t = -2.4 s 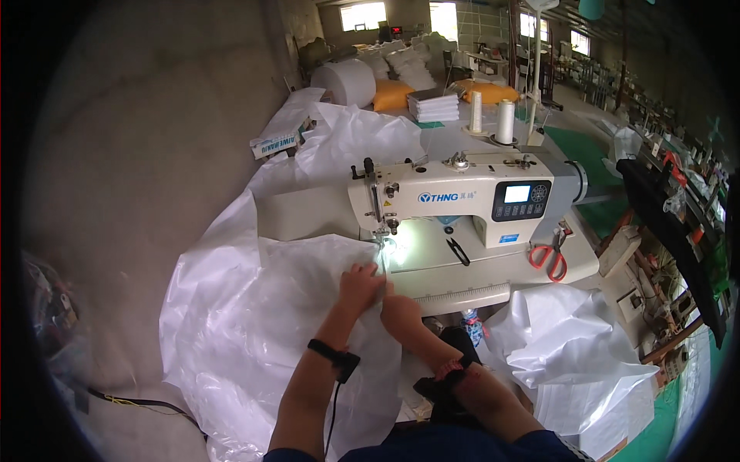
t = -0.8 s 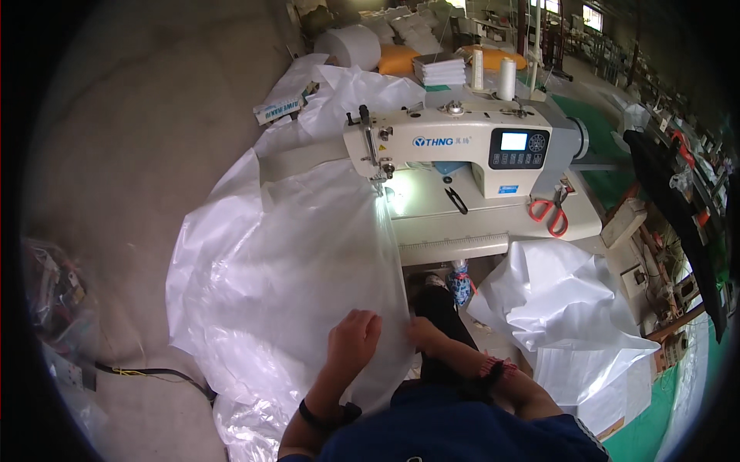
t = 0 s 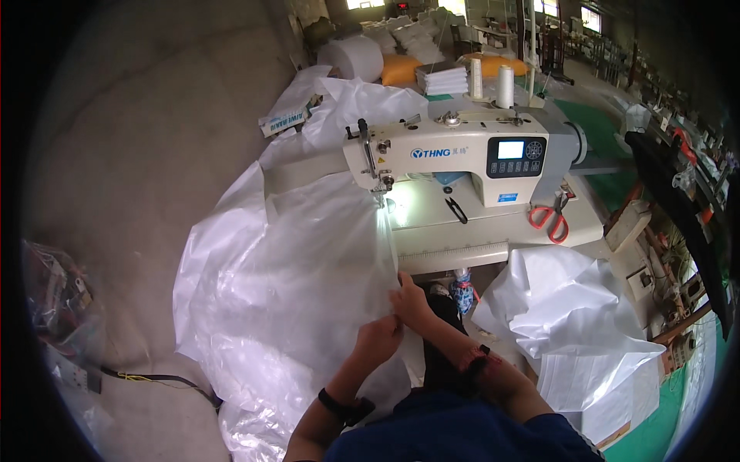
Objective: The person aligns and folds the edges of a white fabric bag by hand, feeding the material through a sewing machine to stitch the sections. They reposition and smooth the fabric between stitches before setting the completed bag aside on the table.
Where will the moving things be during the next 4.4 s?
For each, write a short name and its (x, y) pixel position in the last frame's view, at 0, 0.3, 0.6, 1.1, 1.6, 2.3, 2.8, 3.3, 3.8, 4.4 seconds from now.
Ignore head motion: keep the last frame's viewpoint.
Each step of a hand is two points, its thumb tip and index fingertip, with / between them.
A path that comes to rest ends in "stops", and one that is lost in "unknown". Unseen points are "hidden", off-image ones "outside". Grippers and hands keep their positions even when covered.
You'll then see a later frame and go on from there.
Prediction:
white fabric bag with clear plastic liner: (291, 295) (289, 292) (288, 279) (287, 269) (285, 270) (291, 269) (297, 271) (299, 271) (296, 278) (276, 289)
left hand: (399, 327)/(396, 328) (331, 302)/(316, 287) (286, 276)/(277, 261) (331, 285)/(328, 278) (309, 284)/(298, 266) (367, 290)/(357, 284) (365, 300)/(359, 297) (401, 313)/(402, 313) (444, 398)/(442, 390) (208, 367)/(206, 354)
right hand: (397, 291)/(402, 272) (388, 306)/(390, 278) (387, 298)/(392, 272) (382, 291)/(390, 266) (384, 286)/(390, 264) (394, 290)/(399, 284) (403, 309)/(396, 307) (410, 302)/(403, 306) (408, 285)/(403, 266) (393, 316)/(393, 293)

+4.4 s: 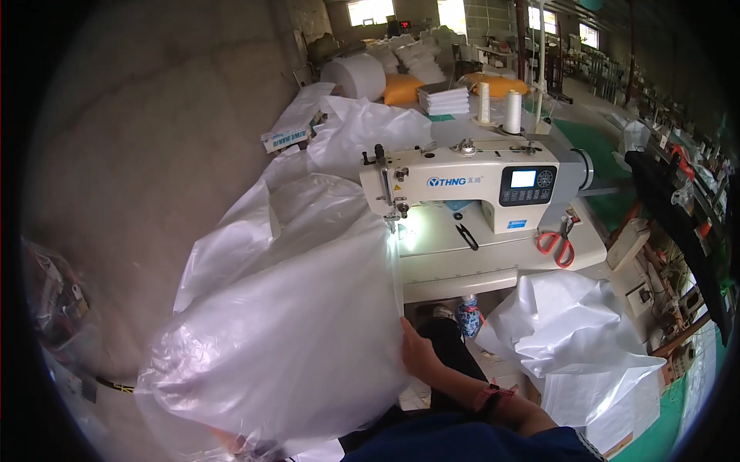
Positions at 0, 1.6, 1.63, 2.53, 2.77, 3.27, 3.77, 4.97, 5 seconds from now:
white fabric bag with clear plastic liner: (287, 314) (292, 273) (292, 272) (297, 279) (305, 277) (302, 277) (300, 276) (286, 259) (285, 260)
left hand: (214, 390)/(211, 376) (237, 360)/(246, 357) (218, 352)/(229, 347) (401, 332)/(392, 332) (403, 321)/(404, 314) (387, 307)/(386, 286) (414, 322)/(421, 312) (332, 248)/(330, 235) (333, 247)/(331, 233)
right hand: (404, 341)/(404, 319) (413, 293)/(414, 290) (413, 294)/(413, 292) (407, 301)/(403, 299) (410, 301)/(402, 301) (411, 300)/(402, 300) (416, 293)/(407, 300) (394, 266)/(397, 258) (394, 264)/(397, 256)

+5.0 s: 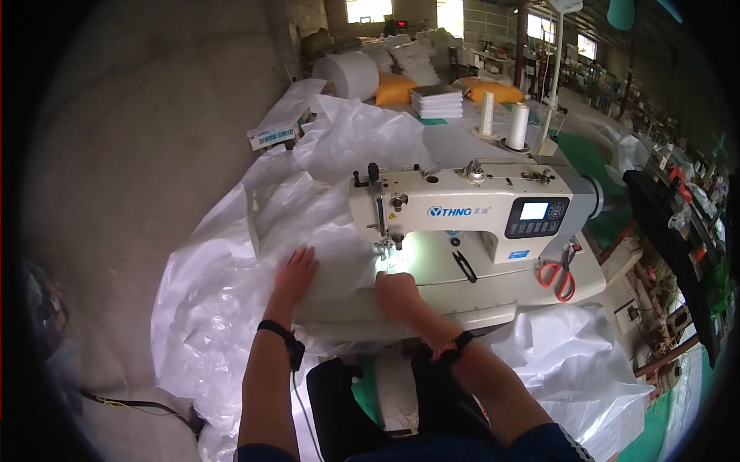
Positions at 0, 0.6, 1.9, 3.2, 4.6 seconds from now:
left hand: (317, 269)/(314, 252) (364, 340)/(364, 322) (375, 295)/(376, 288) (355, 299)/(361, 291) (377, 299)/(379, 290)
right hand: (383, 292)/(387, 283) (409, 299)/(394, 282) (395, 294)/(388, 268) (397, 287)/(393, 278) (398, 277)/(405, 265)

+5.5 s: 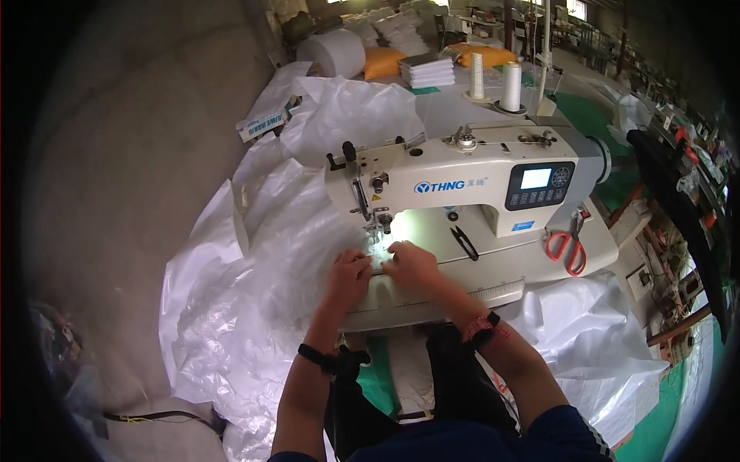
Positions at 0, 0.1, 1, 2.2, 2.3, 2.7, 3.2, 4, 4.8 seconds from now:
white fabric bag with clear plastic liner: (264, 283) (264, 282) (258, 284) (263, 281) (263, 283) (260, 284) (258, 288) (249, 292) (232, 321)
left hand: (368, 269)/(371, 260) (368, 268)/(370, 259) (378, 276)/(378, 264) (375, 261)/(371, 258) (375, 259)/(371, 258) (374, 269)/(378, 254) (367, 264)/(375, 253) (346, 265)/(343, 247) (264, 360)/(244, 341)
right hand: (386, 265)/(394, 253) (381, 272)/(390, 260) (389, 263)/(390, 257) (386, 256)/(388, 255) (385, 255)/(387, 255) (384, 247)/(389, 246) (395, 261)/(385, 253) (393, 252)/(390, 247) (335, 372)/(329, 365)

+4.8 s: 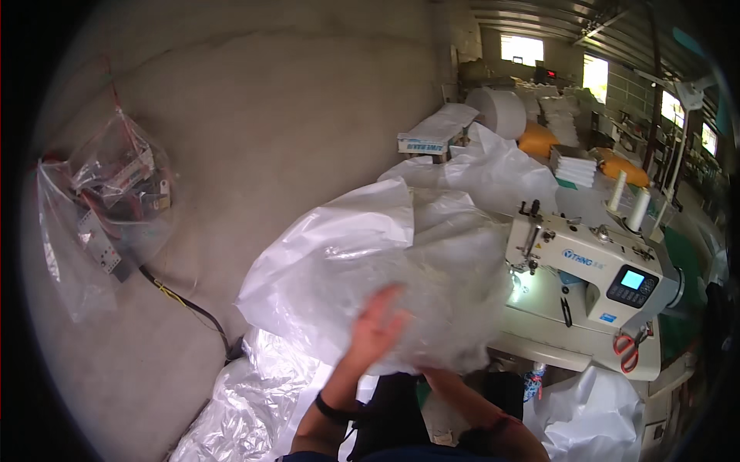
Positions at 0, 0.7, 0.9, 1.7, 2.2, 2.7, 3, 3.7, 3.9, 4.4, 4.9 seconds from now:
white fabric bag with clear plastic liner: (376, 277) (423, 315) (368, 311) (384, 323) (377, 326) (375, 324) (387, 333) (388, 346) (390, 345) (390, 338) (391, 337)
left hand: (396, 317)/(392, 294) (287, 297)/(292, 290) (235, 296)/(238, 292) (379, 272)/(374, 258) (403, 321)/(402, 302) (402, 285)/(394, 264) (404, 275)/(397, 254) (472, 376)/(471, 374) (477, 389)/(475, 387) (498, 309)/(503, 300) (452, 346)/(462, 332)
right hand: (421, 362)/(416, 356) (565, 413)/(550, 401) (458, 405)/(444, 406) (429, 412)/(428, 402) (380, 421)/(382, 412) (422, 379)/(418, 379) (454, 418)/(448, 419) (489, 357)/(484, 360) (491, 346)/(490, 349) (488, 356)/(498, 341) (484, 353)/(497, 331)

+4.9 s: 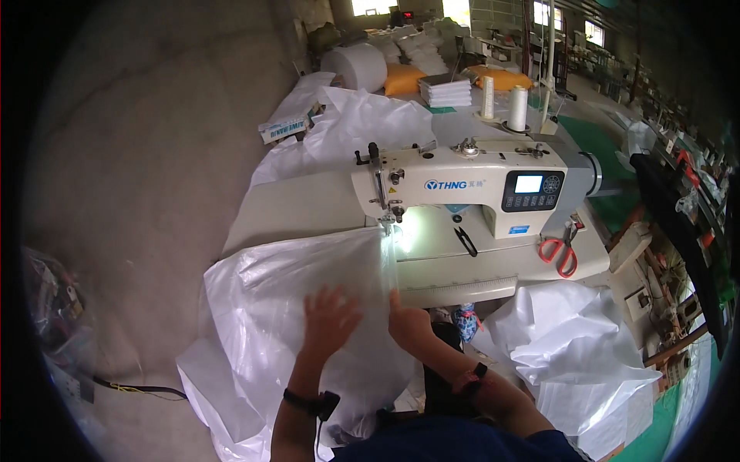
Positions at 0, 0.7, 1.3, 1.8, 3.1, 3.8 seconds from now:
white fabric bag with clear plastic liner: (295, 341) (293, 310) (291, 300) (289, 296) (300, 296) (292, 328)
left hand: (358, 324)/(361, 307) (298, 265)/(287, 250) (293, 303)/(283, 287) (279, 269)/(271, 256) (304, 281)/(289, 265) (392, 373)/(378, 358)
right hand: (395, 317)/(398, 290) (392, 300)/(397, 282) (392, 255)/(395, 246) (346, 393)/(347, 390) (378, 382)/(386, 373) (410, 352)/(397, 352)

